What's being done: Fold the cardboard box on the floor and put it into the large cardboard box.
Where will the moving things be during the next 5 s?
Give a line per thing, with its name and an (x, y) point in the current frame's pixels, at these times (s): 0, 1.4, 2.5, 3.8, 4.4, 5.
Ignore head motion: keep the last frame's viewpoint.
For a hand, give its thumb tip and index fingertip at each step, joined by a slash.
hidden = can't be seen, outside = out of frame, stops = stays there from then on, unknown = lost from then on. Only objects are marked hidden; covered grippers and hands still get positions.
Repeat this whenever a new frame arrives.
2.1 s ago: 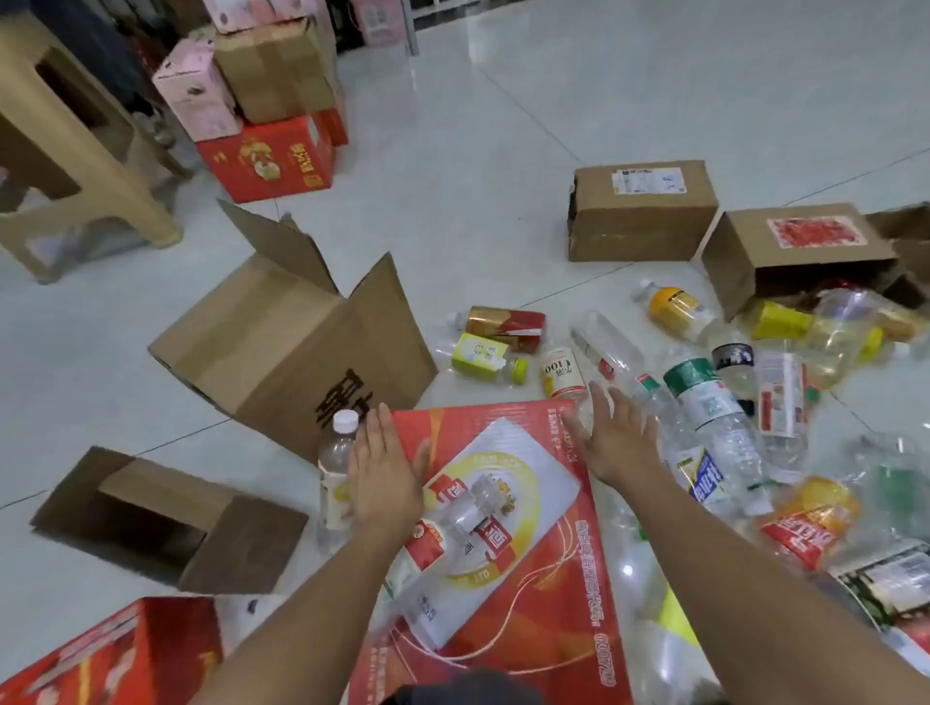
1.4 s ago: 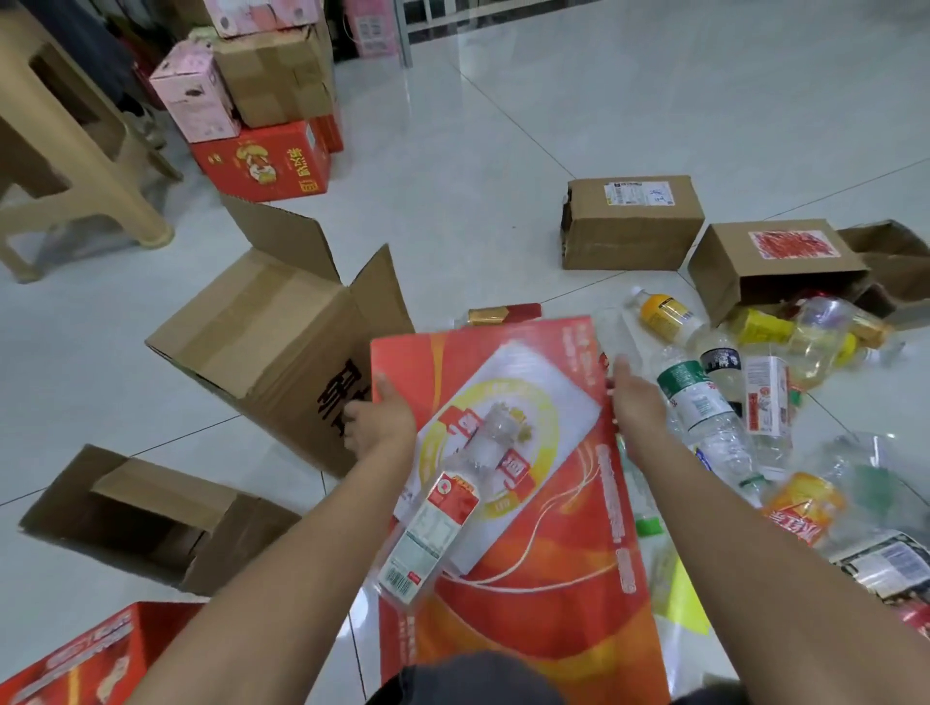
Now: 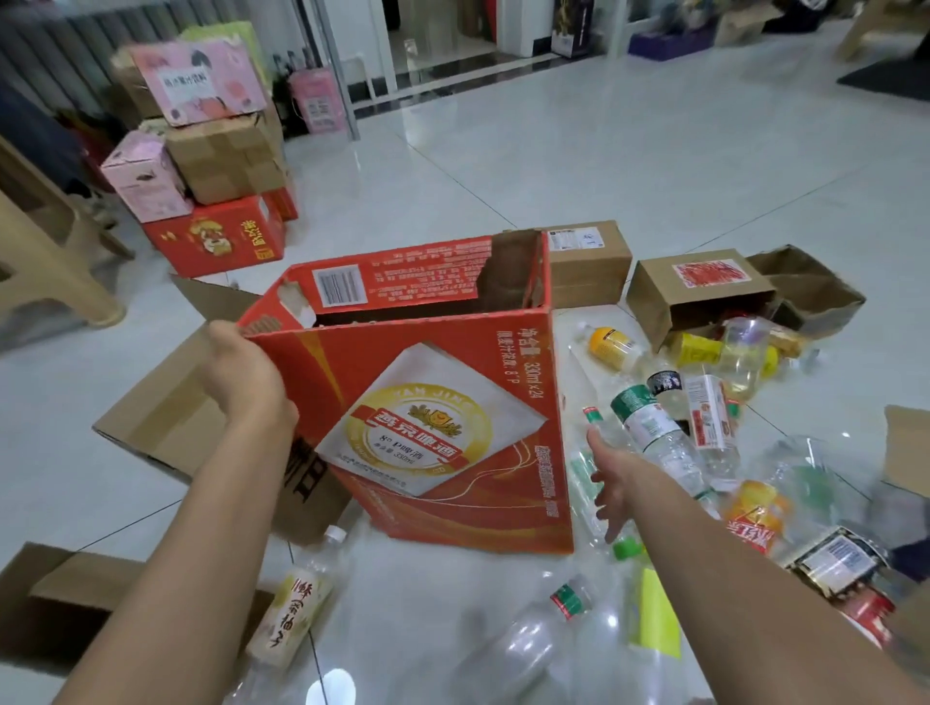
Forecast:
red Yanjing beer carton: (429, 400) (750, 521) hidden hidden hidden hidden

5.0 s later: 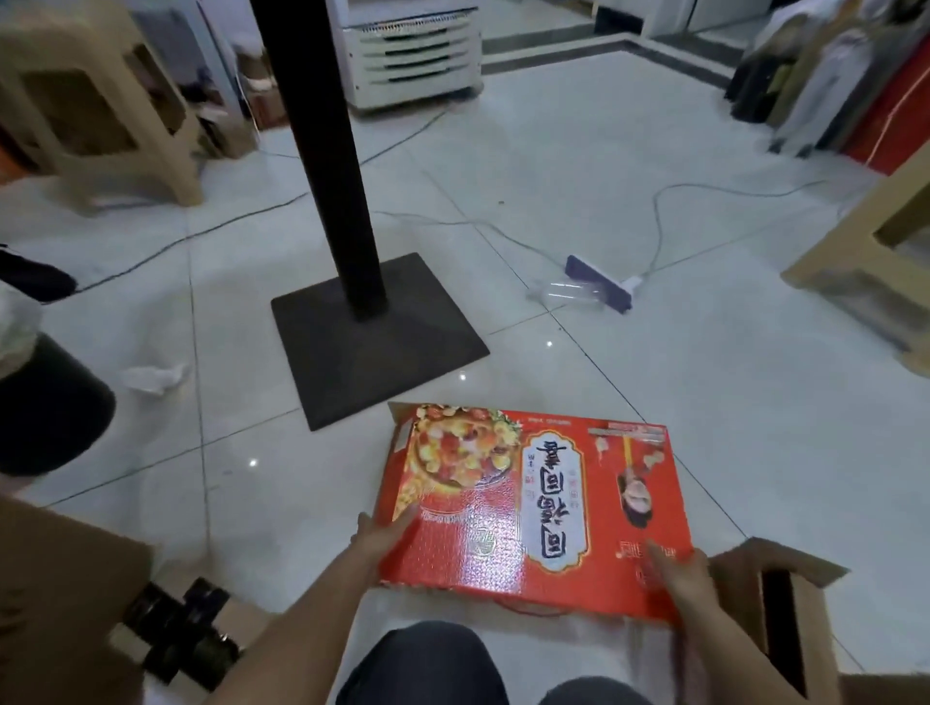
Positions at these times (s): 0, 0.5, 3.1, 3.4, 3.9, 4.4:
red porridge gift box: (535, 509) (528, 506) outside outside outside outside
left hand: (424, 497)/(370, 513) (424, 528)/(414, 525) unknown
right hand: (636, 547)/(654, 563) (640, 569)/(663, 568) outside unknown

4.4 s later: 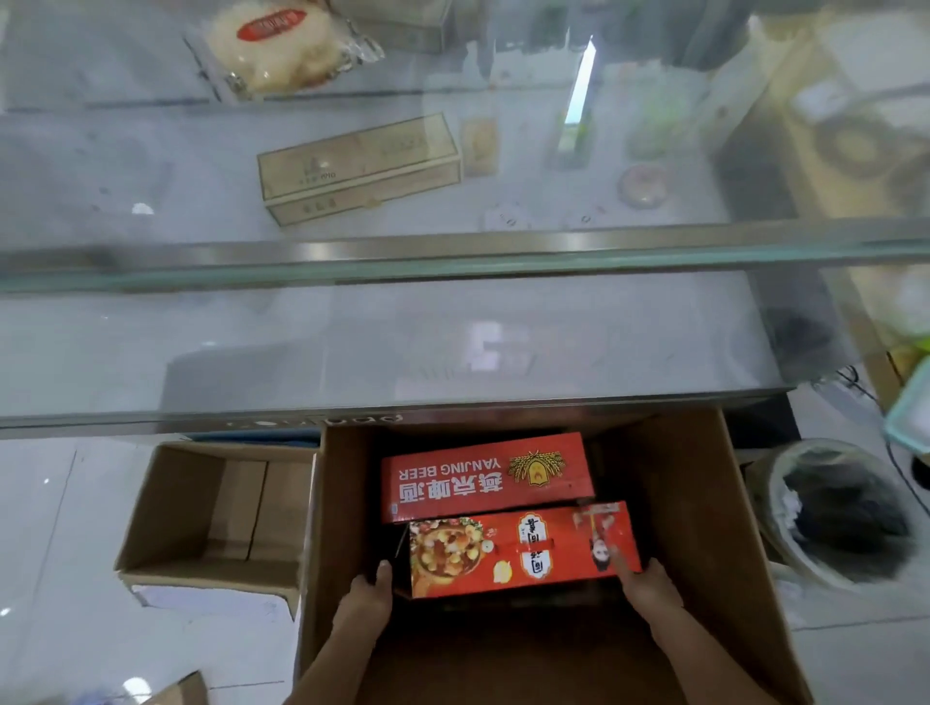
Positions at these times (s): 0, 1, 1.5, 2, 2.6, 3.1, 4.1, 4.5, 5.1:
small brown box with black tape: (594, 617) (594, 617) (594, 617) (594, 617) (594, 617) (623, 637) outside outside outside
left hand: (380, 558)/(368, 586) outside outside outside outside outside/(631, 680) outside outside outside
right hand: (607, 542)/(639, 568) outside outside outside outside outside outside outside outside

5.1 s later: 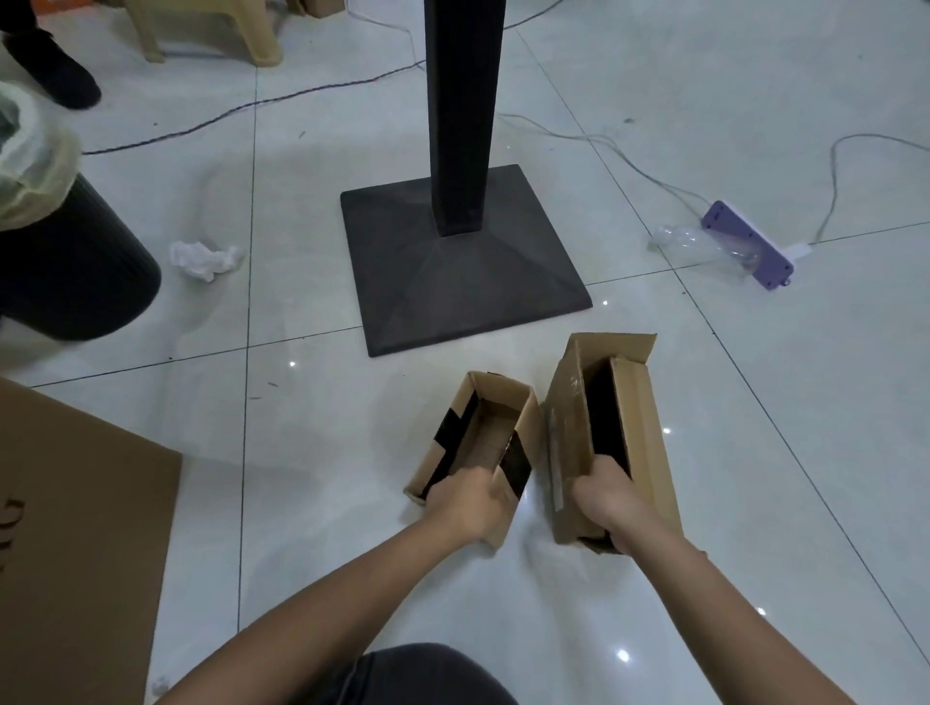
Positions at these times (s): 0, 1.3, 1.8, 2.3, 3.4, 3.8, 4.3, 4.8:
narrow brown box with open flaps: (610, 443) hidden hidden outside outside outside outside outside

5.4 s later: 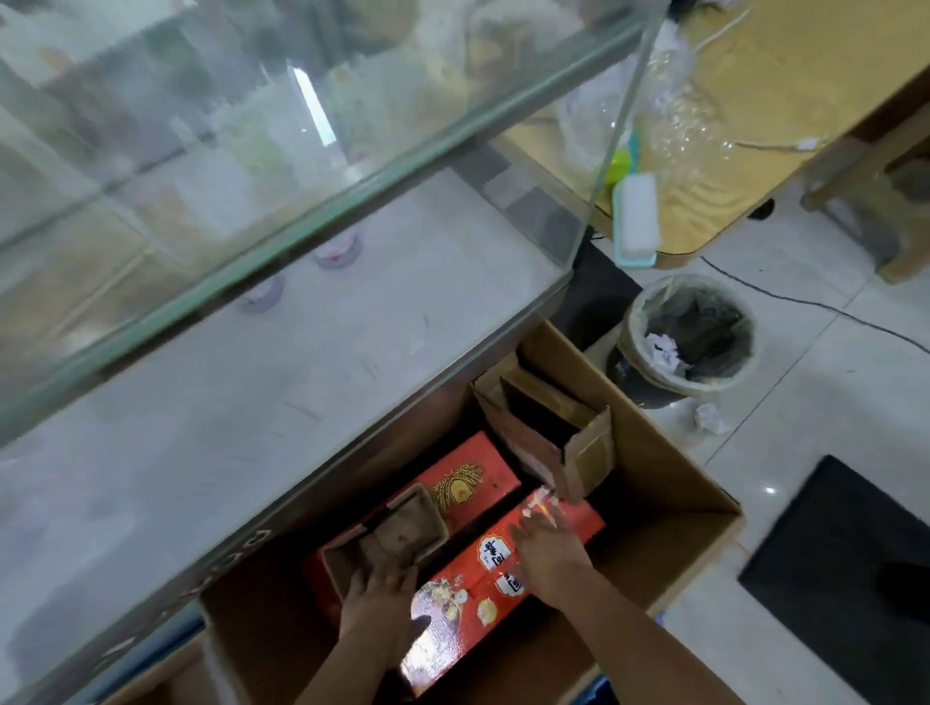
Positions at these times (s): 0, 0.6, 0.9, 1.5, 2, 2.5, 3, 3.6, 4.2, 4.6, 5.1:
left hand: (428, 610)/(415, 549) outside outside unknown
right hand: (509, 555)/(510, 511) outside outside unknown

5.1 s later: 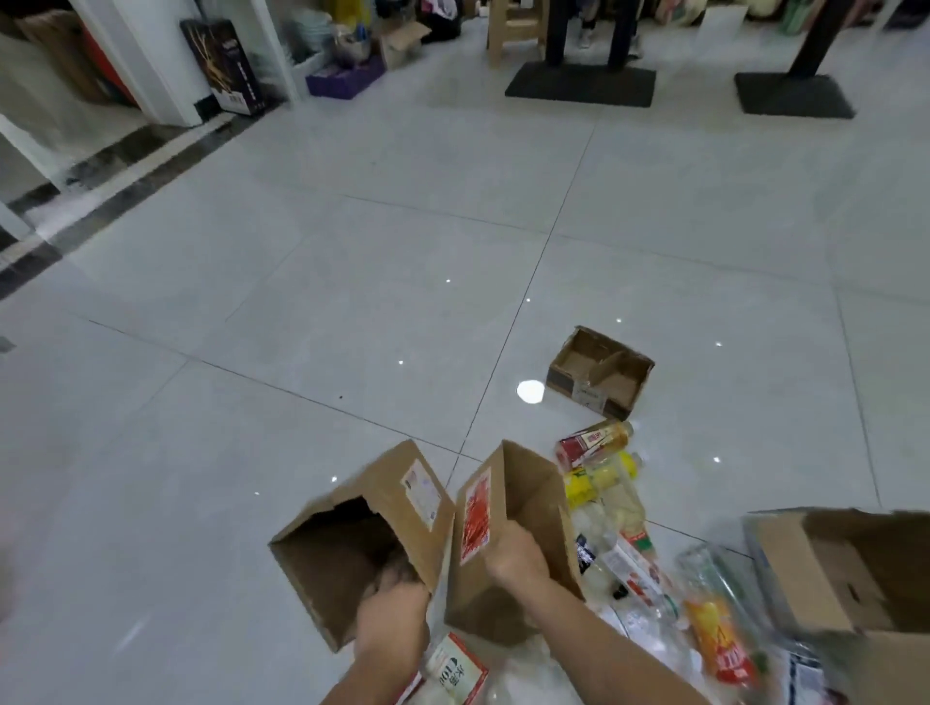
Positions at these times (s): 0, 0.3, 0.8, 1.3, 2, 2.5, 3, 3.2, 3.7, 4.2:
brown box with white shipping label: (366, 538) (552, 658) hidden hidden hidden hidden hidden hidden hidden hidden
brown box with red scribbled label: (511, 541) outside hidden hidden hidden hidden hidden hidden hidden hidden
right hand: (485, 540)/(479, 544) (777, 665)/(760, 632) unknown

